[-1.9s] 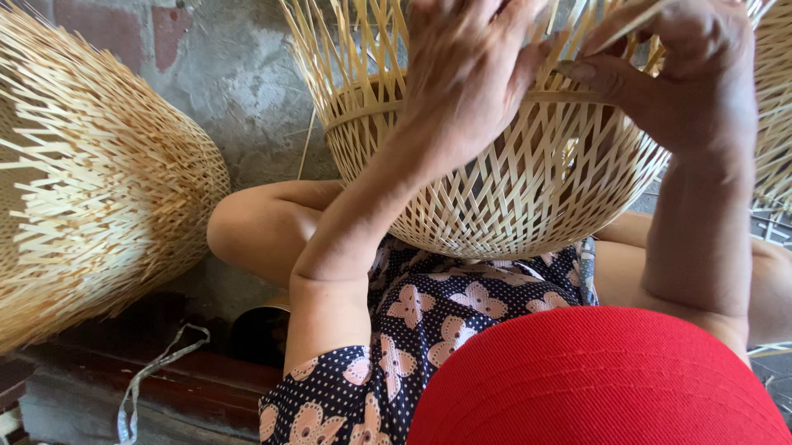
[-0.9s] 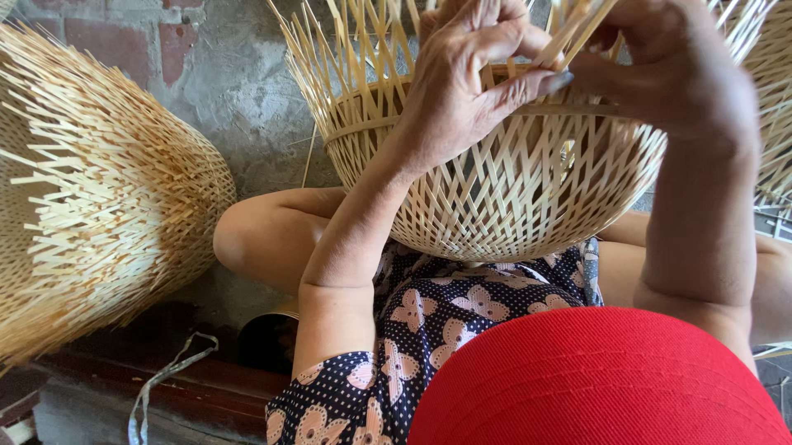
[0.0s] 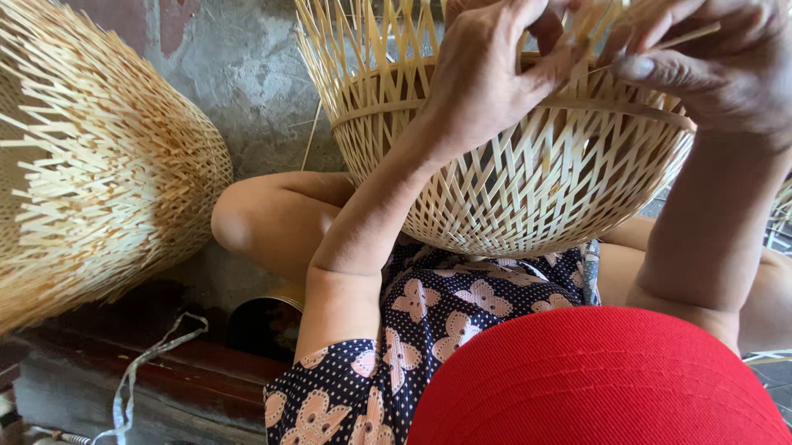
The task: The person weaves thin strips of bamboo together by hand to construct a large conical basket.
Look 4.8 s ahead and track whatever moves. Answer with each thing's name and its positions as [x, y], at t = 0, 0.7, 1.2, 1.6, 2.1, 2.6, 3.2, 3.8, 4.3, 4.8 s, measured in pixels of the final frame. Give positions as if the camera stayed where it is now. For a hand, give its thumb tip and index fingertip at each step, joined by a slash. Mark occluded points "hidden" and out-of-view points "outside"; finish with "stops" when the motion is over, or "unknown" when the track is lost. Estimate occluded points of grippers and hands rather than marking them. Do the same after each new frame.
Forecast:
open-weave bamboo basket: [514, 133] [511, 126] [498, 119] [490, 124] [491, 121] [489, 124] [477, 127] [484, 123] stops
left hand: [578, 43]/[575, 7] [541, 18]/outside [491, 73]/[474, 70] [556, 70]/[538, 58] [551, 70]/[543, 53] [485, 54]/[477, 39] [513, 55]/[490, 15] [515, 73]/[493, 65] [506, 42]/[492, 35] [533, 28]/[533, 12]
right hand: [610, 55]/[631, 48] [660, 89]/[672, 77] [645, 94]/[654, 98] [606, 95]/[612, 68] [546, 70]/[561, 43] [500, 77]/[530, 36] [535, 77]/[550, 50] [534, 48]/[551, 16] [527, 70]/[544, 55] [541, 70]/[548, 51]

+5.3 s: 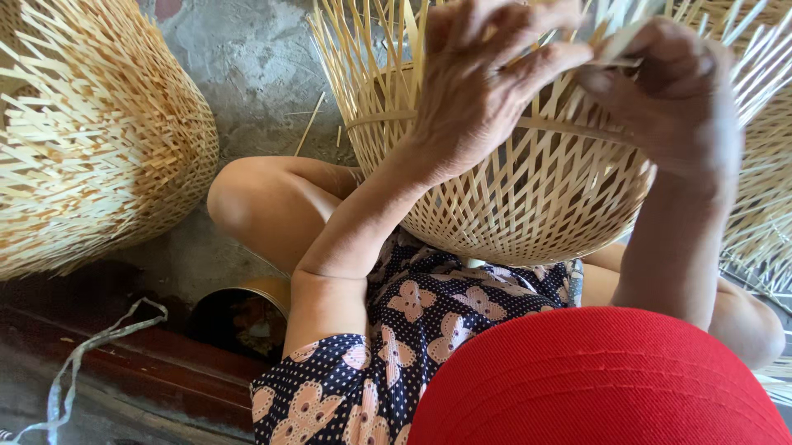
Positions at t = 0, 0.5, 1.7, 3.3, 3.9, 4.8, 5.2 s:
open-weave bamboo basket: [512, 141] [513, 140] [542, 147] [534, 138] [506, 147] [493, 144] [496, 143]
left hand: [547, 64]/[567, 52] [557, 76]/[582, 23] [455, 83]/[410, 27] [473, 120]/[464, 116] unknown
right hand: [584, 76]/[592, 59] [607, 72]/[628, 41] [729, 140]/[765, 106] [730, 148]/[735, 127] [603, 133]/[600, 115] [569, 82]/[583, 72] [570, 84]/[587, 70]

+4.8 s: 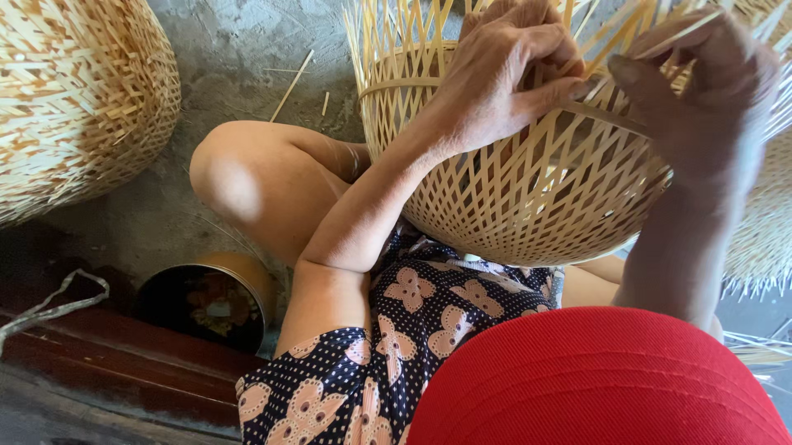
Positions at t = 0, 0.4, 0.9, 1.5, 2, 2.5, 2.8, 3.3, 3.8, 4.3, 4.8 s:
open-weave bamboo basket: [526, 133] [531, 132] [538, 138] [533, 140] [531, 141] [545, 140] [546, 132] [539, 134] [534, 140] [558, 137] [560, 137]
left hand: [581, 86]/[565, 75] [584, 75]/[568, 68] [585, 83]/[571, 69] [571, 79]/[559, 68] [550, 50]/[552, 17] [346, 19]/[348, 20] [382, 53]/[396, 52] [340, 23]/[368, 39] [335, 36]/[331, 15] [598, 86]/[597, 36] [602, 102]/[592, 80]
right hand: [621, 70]/[639, 59] [620, 73]/[642, 58] [612, 70]/[617, 54] [565, 88]/[583, 45] [573, 89]/[597, 49] [674, 125]/[706, 114] [665, 121]/[684, 117] [674, 121]/[681, 121] [690, 125]/[684, 125] [666, 140]/[674, 129] [640, 145]/[661, 136]

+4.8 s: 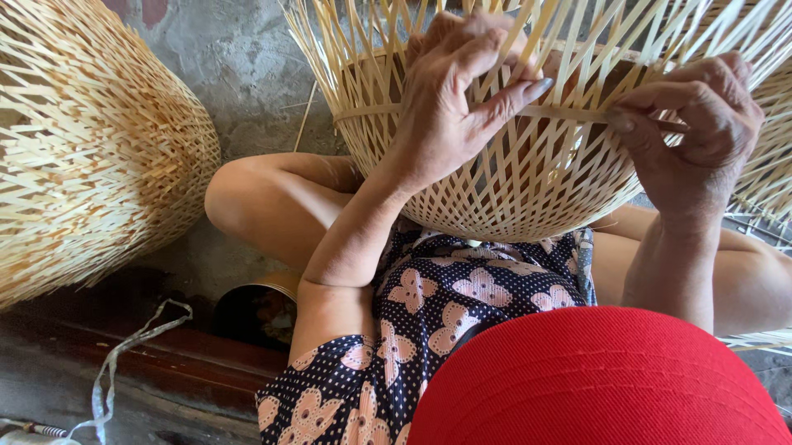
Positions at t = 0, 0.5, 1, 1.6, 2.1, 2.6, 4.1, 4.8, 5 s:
open-weave bamboo basket: [514, 124] [508, 124] [514, 121] [494, 121] [513, 115] [548, 156] [481, 108] [490, 111] [490, 112]
left hand: [542, 84]/[526, 64] [534, 95]/[522, 53] [555, 101]/[553, 89] [538, 92]/[541, 71] [539, 95]/[534, 69] [554, 139]/[551, 117] [526, 77]/[508, 17] [543, 64]/[539, 19] [545, 65]/[543, 35]
right hand: [606, 119]/[627, 106] [550, 98]/[578, 84] [581, 65]/[605, 33] [618, 36]/[641, 13] [566, 92]/[585, 48] [559, 117]/[559, 95] [562, 75]/[574, 67] [587, 57]/[606, 26] [592, 61]/[610, 36]

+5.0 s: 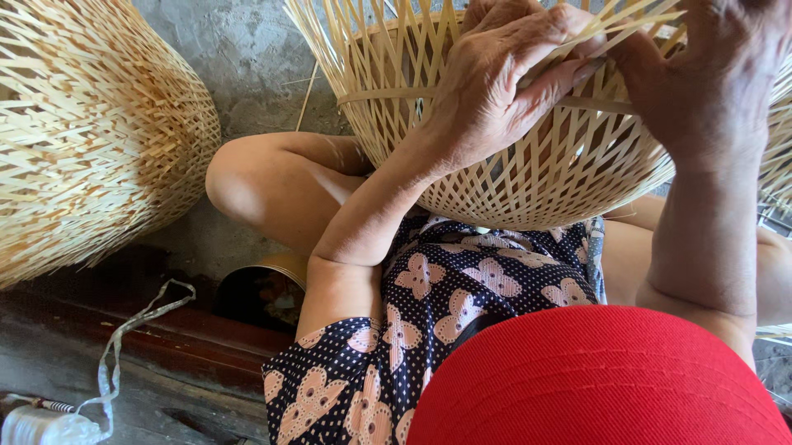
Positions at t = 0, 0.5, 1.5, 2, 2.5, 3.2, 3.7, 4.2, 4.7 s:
right hand: [634, 54]/[655, 27] [625, 49]/[637, 34] [684, 42]/[647, 56] [672, 89]/[647, 87] [645, 85]/[666, 72] [623, 97]/[645, 74] [653, 90]/[668, 77] [678, 113]/[696, 98] [638, 133]/[656, 112]

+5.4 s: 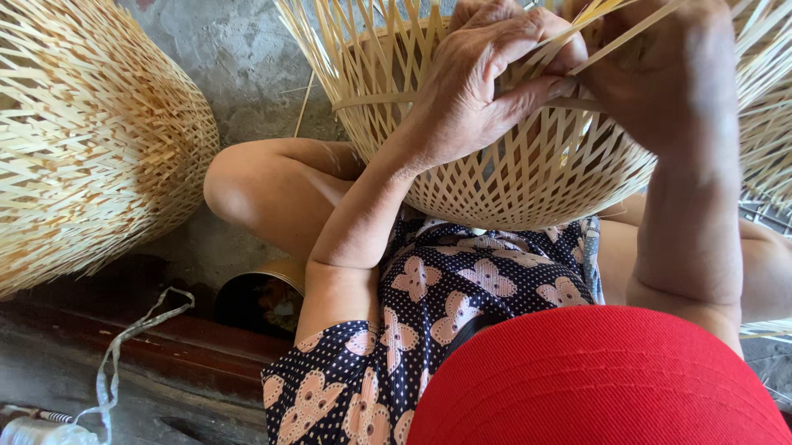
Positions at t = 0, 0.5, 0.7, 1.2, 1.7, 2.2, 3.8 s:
open-weave bamboo basket: [510, 111] [506, 111] [508, 113] [506, 109] [511, 108] [507, 111] [532, 116]
left hand: [562, 86]/[567, 44] [564, 77]/[570, 58] [571, 72]/[574, 51] [576, 59]/[579, 36] [568, 65]/outside [568, 74]/[587, 31] [470, 78]/[426, 8]
right hand: [569, 57]/[588, 33] [606, 67]/[627, 21] [587, 63]/[588, 26] [566, 55]/[570, 32] [643, 84]/[652, 68] [596, 52]/[589, 30] [750, 118]/[782, 77]

